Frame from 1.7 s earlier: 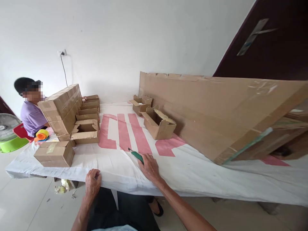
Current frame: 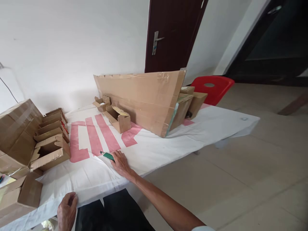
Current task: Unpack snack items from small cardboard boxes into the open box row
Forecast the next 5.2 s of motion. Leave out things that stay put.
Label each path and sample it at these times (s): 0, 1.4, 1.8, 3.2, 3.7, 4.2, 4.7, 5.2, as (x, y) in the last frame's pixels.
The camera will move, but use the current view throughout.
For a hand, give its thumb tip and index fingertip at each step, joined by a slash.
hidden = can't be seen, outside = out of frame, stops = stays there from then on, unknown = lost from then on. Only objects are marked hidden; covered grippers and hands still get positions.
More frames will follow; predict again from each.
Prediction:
small taped cardboard box: (18, 200) (18, 200) (19, 205) (79, 184) (83, 180) stops
green utility knife: (108, 156) (115, 162) (114, 155) (108, 151) (108, 151) (109, 150) (91, 161) (77, 163)
left hand: (76, 196)/(76, 196) (13, 219)/(5, 217) outside (52, 194)/(50, 189) (52, 189)/(54, 191) (52, 192)/(53, 189) (53, 192)/(53, 189) (55, 194)/(57, 191)
right hand: (111, 160)/(110, 157) (117, 165)/(116, 161) (115, 157)/(114, 155) (93, 163)/(90, 159) (92, 164)/(89, 158) (112, 153)/(112, 154) (91, 165)/(93, 167) (79, 165)/(85, 165)

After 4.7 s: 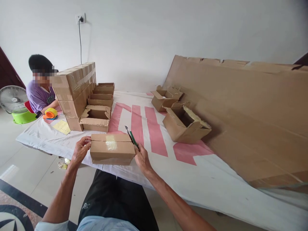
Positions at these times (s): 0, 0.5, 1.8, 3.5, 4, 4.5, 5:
green utility knife: (133, 139) (127, 134) (113, 136) hidden (152, 150) (160, 155) (160, 155)
left hand: (93, 142)/(92, 141) (94, 145)/(95, 143) (95, 147)/(96, 144) (97, 142)/(96, 141) (97, 142)/(97, 138) (98, 151)/(95, 131) (97, 158)/(95, 130)
right hand: (132, 143)/(130, 145) (129, 136)/(132, 140) (118, 137)/(118, 140) unknown

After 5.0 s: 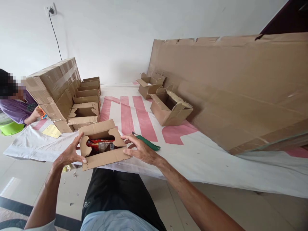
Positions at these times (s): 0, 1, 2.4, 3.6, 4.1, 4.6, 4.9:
small taped cardboard box: (103, 146) (104, 145) (102, 147) (107, 149) (108, 151) (109, 153) (109, 150)
red snack packet: (101, 146) (101, 146) (101, 146) (102, 140) stops
open cardboard box with notched flaps: (84, 116) (84, 116) (84, 116) hidden (89, 105) stops
left hand: (87, 160)/(83, 132) (89, 155)/(86, 134) (91, 157)/(84, 138) unknown
right hand: (122, 149)/(119, 139) (127, 135)/(125, 129) (119, 143)/(120, 145) (115, 148)/(112, 145) (115, 150)/(112, 143) (115, 150)/(112, 144) (116, 147)/(115, 145)

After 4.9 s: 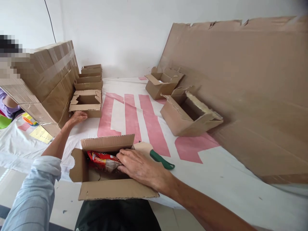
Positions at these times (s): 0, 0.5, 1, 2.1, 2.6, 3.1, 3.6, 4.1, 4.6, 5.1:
small taped cardboard box: (110, 169) (110, 160) (109, 164) stops
red snack packet: (105, 161) (104, 163) (101, 165) (103, 141) (109, 133) (107, 128) (107, 125) (106, 123) (107, 122) (109, 105)
open cardboard box with notched flaps: (86, 103) (75, 106) stops
left hand: (89, 118)/(87, 117) (97, 176)/(95, 152) (96, 179)/(86, 144) (94, 147)/(93, 143) (96, 132)/(93, 135) (97, 126)/(91, 130) (96, 123)/(91, 127) (98, 125)/(93, 128) (96, 123)/(93, 125) (93, 118)/(91, 116)
right hand: (119, 166)/(117, 162) (116, 164)/(119, 163) (114, 159)/(119, 167) (122, 143)/(123, 147) (124, 130)/(114, 134) (121, 125)/(113, 127) (119, 121)/(114, 125) (119, 119)/(114, 124) (123, 116)/(114, 120) (137, 96)/(131, 117)

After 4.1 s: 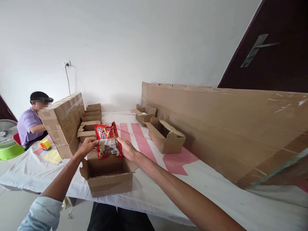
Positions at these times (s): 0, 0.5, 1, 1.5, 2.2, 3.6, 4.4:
green utility knife: (152, 173) (152, 173) (152, 173) (152, 173) (152, 173) (152, 173) (148, 167)
red snack packet: (107, 140) (108, 138) (107, 125) (94, 82) (103, 130) hidden (93, 142)
left hand: (102, 141)/(99, 144) (101, 138)/(99, 141) (100, 129)/(99, 131) (96, 106)/(89, 98) (104, 135)/(101, 133) unknown
right hand: (115, 137)/(113, 141) (116, 134)/(112, 138) (118, 122)/(119, 132) (116, 102)/(113, 114) (112, 128)/(116, 135) (115, 145)/(112, 143) (145, 166)/(142, 163)

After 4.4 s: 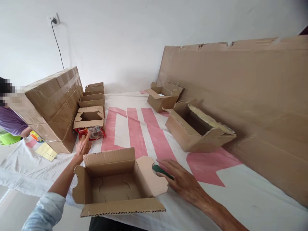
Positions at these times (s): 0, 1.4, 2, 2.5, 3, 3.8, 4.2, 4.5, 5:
small taped cardboard box: (117, 184) (117, 184) (118, 191) (90, 174) (111, 178) (141, 176) (131, 174) (119, 169) (113, 170)
green utility knife: (164, 172) (164, 176) (165, 176) (180, 191) stops
left hand: (91, 143)/(90, 132) (90, 140)/(91, 133) (95, 213)/(90, 185) (63, 201)/(63, 185) (86, 197)/(83, 182) (115, 210)/(110, 175) (108, 219)/(99, 172) (99, 189)/(92, 159) (95, 192)/(88, 162)
right hand: (159, 171)/(154, 164) (167, 179)/(159, 168) (165, 178)/(159, 168) (131, 214)/(134, 182) (136, 209)/(132, 173) (160, 194)/(148, 181) (146, 199)/(140, 182) (146, 195)/(135, 172) (137, 192)/(130, 173)

